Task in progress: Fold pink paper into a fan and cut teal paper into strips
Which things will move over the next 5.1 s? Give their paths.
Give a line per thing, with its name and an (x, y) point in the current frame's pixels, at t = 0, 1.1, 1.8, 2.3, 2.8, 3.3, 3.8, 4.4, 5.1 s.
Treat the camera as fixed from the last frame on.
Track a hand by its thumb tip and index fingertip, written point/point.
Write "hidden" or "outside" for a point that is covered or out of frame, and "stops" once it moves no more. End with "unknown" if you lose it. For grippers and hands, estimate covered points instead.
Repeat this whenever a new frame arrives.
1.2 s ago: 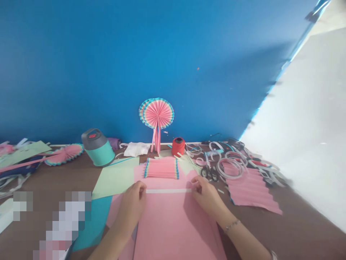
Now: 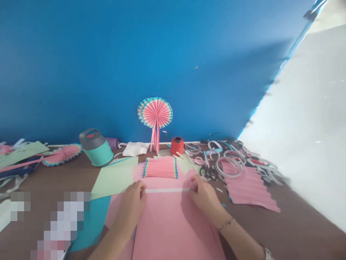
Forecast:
pink paper sheet: (170, 217) (170, 217) (172, 218) (173, 221) (174, 215) (170, 208) (173, 211) (174, 218) (172, 215)
white tape strip: (168, 190) (168, 189) (169, 186) (170, 190) (169, 184) (166, 177) stops
thin white tape roll: (229, 168) (229, 168) (229, 168) (229, 168) (229, 168) (229, 169) (211, 161) (184, 180) (175, 184)
left hand: (140, 192)/(145, 192) (139, 186)/(142, 184) (154, 191)/(154, 195) (162, 197)/(163, 202) (150, 186)/(147, 193) (144, 180)/(145, 181) (160, 201)/(164, 188) (167, 205)/(168, 181) (158, 193)/(159, 196)
right hand: (197, 191)/(191, 183) (198, 184)/(194, 183) (188, 188)/(187, 188) (180, 195)/(184, 200) (195, 184)/(196, 187) (222, 170)/(215, 165) (211, 167)/(211, 172) (179, 193)/(182, 197) (178, 199)/(175, 199)

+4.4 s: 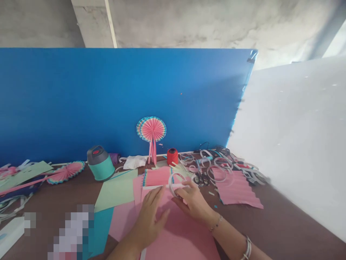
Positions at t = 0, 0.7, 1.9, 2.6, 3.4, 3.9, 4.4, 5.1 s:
thin white tape roll: (178, 185) (171, 188) (189, 179) (187, 178) (189, 176) (191, 176) (198, 172) (197, 175)
white tape strip: hidden hidden (160, 186) (158, 186) (160, 187) (163, 188) (152, 240) (155, 191)
left hand: (165, 210)/(165, 187) (157, 198)/(158, 202) (136, 186)/(129, 186) (132, 187)/(126, 187) (134, 191)/(125, 193) (137, 203)/(129, 217) (131, 205)/(120, 224) (129, 192)/(121, 195)
right hand: (175, 197)/(178, 201) (174, 202)/(172, 203) (192, 187)/(190, 193) (191, 186)/(187, 190) (193, 184)/(188, 189) (194, 180)/(189, 185) (201, 177)/(194, 176) (185, 200)/(182, 204)

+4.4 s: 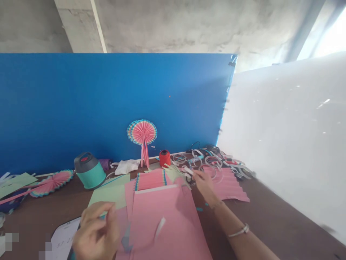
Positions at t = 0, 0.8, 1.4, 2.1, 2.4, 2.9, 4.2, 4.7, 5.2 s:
pink paper sheet: (161, 215) (161, 215) (158, 205) (157, 201) stops
white tape strip: (142, 244) (145, 194) (160, 201) (155, 190) (155, 190) (155, 197) (154, 200) (155, 198) (159, 218)
left hand: (120, 211)/(107, 231) (117, 197)/(109, 202) (140, 203)/(137, 201) (129, 194)/(125, 191) (126, 196)/(125, 194) (128, 215)/(131, 214) (128, 208)/(124, 207) (127, 198)/(125, 193) (127, 222)/(131, 209)
right hand: (192, 177)/(186, 176) (175, 200)/(173, 204) (183, 193)/(185, 200) (179, 184)/(182, 194) (178, 188)/(183, 197) (181, 185)/(177, 178) (175, 207)/(171, 202) (182, 199)/(175, 191) (189, 213)/(182, 205)

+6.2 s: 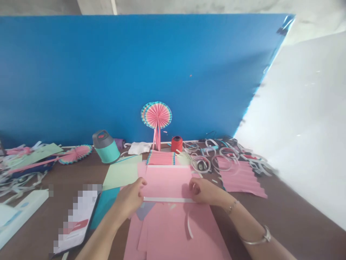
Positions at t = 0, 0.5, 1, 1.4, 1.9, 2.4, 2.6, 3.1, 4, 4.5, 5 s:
pink paper sheet: (168, 182) (168, 182) (168, 182) (168, 182) (168, 182) (168, 182) (168, 182) (168, 182) (169, 183) (166, 187) (165, 189)
white tape strip: (169, 199) (169, 200) (169, 200) (170, 200) (169, 200) (169, 200) (169, 200) (169, 200) (169, 201) (167, 206) (167, 209)
left hand: (136, 198)/(146, 187) (135, 198)/(146, 187) (136, 198)/(146, 187) (136, 198)/(147, 188) (136, 198)/(146, 187) (136, 198)/(147, 188) (136, 198)/(147, 188) (136, 199)/(145, 189) (141, 184)/(143, 183) (145, 184)/(143, 179) (145, 183)/(143, 176)
right hand: (200, 200)/(192, 192) (200, 200)/(192, 193) (200, 201)/(192, 193) (201, 201)/(192, 194) (200, 202)/(192, 194) (200, 202)/(192, 194) (200, 202)/(192, 194) (201, 201)/(193, 193) (197, 189)/(201, 199) (196, 187)/(196, 188) (190, 190)/(192, 190)

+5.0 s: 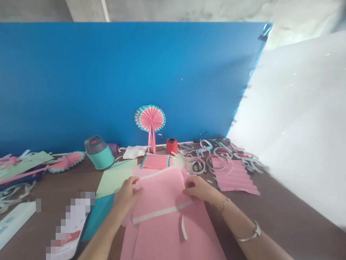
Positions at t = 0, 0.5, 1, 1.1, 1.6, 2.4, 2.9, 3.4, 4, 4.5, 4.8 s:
pink paper sheet: (161, 193) (162, 189) (168, 189) (168, 188) (169, 170) (166, 169) (171, 176) (172, 178) (171, 173) (170, 179) (168, 190)
white tape strip: (158, 173) (158, 171) (162, 172) (161, 171) (163, 153) (161, 153) (165, 162) (166, 163) (168, 157) (170, 161) (164, 168)
white tape strip: (163, 212) (164, 205) (173, 205) (173, 205) (173, 185) (171, 183) (178, 190) (174, 193) (173, 189) (171, 197) (171, 211)
left hand: (141, 188)/(139, 181) (139, 181)/(134, 174) (144, 185)/(140, 178) (144, 184)/(140, 178) (150, 184)/(144, 178) (155, 188)/(152, 192) (157, 193)/(151, 190) (155, 192)/(149, 189) (151, 187)/(148, 187) (147, 180)/(149, 186) (145, 178)/(147, 180)
right hand: (185, 192)/(188, 192) (185, 186)/(184, 182) (190, 182)/(190, 180) (190, 182)/(191, 181) (191, 167)/(195, 169) (193, 166)/(192, 160) (165, 236)/(157, 196) (182, 241)/(173, 190) (192, 166)/(196, 161) (188, 172)/(188, 175) (187, 181)/(187, 182)

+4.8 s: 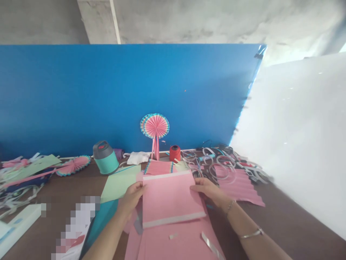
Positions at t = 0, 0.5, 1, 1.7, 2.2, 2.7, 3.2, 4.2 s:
pink paper sheet: (171, 198) (170, 214) (170, 213) (170, 210) (170, 210) (171, 209) (171, 208) (172, 202)
white tape strip: (167, 175) (170, 187) (177, 190) (173, 187) (174, 187) (174, 185) (174, 184) (170, 180)
white tape strip: (174, 220) (170, 239) (166, 238) (167, 233) (167, 231) (168, 231) (169, 232) (172, 224)
right hand: (191, 189)/(190, 190) (187, 180)/(185, 183) (155, 178)/(154, 181) (154, 182)/(152, 186) (155, 182)/(152, 187) (156, 180)/(151, 182) (156, 181)/(151, 182) (153, 181)/(152, 184)

